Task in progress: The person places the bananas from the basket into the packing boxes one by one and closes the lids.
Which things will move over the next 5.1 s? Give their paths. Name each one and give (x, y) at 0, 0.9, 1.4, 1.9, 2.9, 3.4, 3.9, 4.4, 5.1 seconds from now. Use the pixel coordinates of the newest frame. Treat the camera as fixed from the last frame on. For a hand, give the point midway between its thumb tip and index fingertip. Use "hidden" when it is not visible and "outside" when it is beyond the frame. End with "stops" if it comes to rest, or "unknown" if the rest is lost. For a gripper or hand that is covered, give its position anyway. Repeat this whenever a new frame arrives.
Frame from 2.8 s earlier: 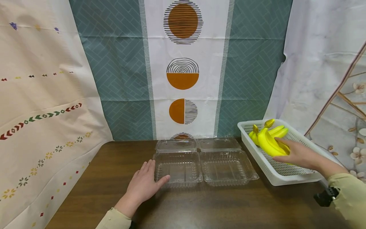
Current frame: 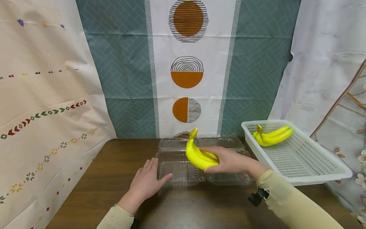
bunch of yellow bananas: (200, 157) (186, 164) (183, 168) (180, 168) stops
right hand: (200, 160) (189, 166) (187, 168) (185, 168) (183, 166) stops

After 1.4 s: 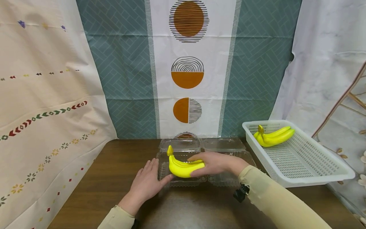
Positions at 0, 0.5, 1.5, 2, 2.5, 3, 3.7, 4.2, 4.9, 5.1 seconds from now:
right hand: (188, 169) (185, 168) (184, 166) (183, 165) (183, 164) (183, 165) (184, 164) (186, 161) (192, 154) (193, 154)

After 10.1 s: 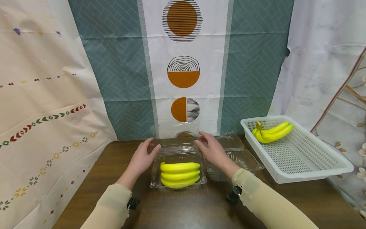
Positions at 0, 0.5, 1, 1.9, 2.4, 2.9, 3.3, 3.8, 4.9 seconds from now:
clear plastic clamshell box: (178, 160) (179, 162) (179, 165) (179, 169) stops
left hand: (154, 143) (152, 143) (150, 148) (155, 162) (157, 169) (159, 172) (158, 173) (153, 172) (153, 184)
right hand: (196, 136) (198, 139) (199, 144) (198, 162) (197, 170) (197, 176) (196, 176) (200, 178) (204, 177)

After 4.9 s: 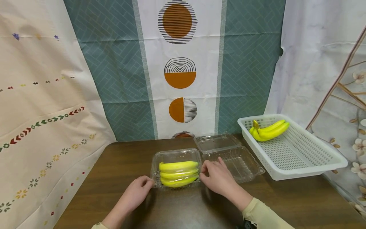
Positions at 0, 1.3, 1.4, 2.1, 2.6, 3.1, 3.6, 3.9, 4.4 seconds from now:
bunch of yellow bananas: (178, 174) (171, 164) stops
clear plastic clamshell box: (177, 168) (169, 159) stops
left hand: (151, 183) (145, 177) stops
right hand: (201, 175) (193, 167) (193, 167) (192, 165) stops

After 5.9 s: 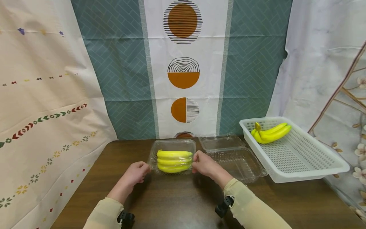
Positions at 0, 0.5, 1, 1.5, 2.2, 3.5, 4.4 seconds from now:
bunch of yellow bananas: (174, 161) (174, 161) (174, 161) (174, 161) (174, 161) (174, 161) (166, 159)
clear plastic clamshell box: (173, 157) (173, 157) (173, 157) (173, 157) (173, 157) (173, 157) (165, 155)
left hand: (147, 170) (147, 168) (147, 165) (146, 161) (151, 158) (169, 166) (162, 163)
right hand: (193, 164) (193, 162) (193, 162) (195, 160) (191, 156) (181, 165) (173, 162)

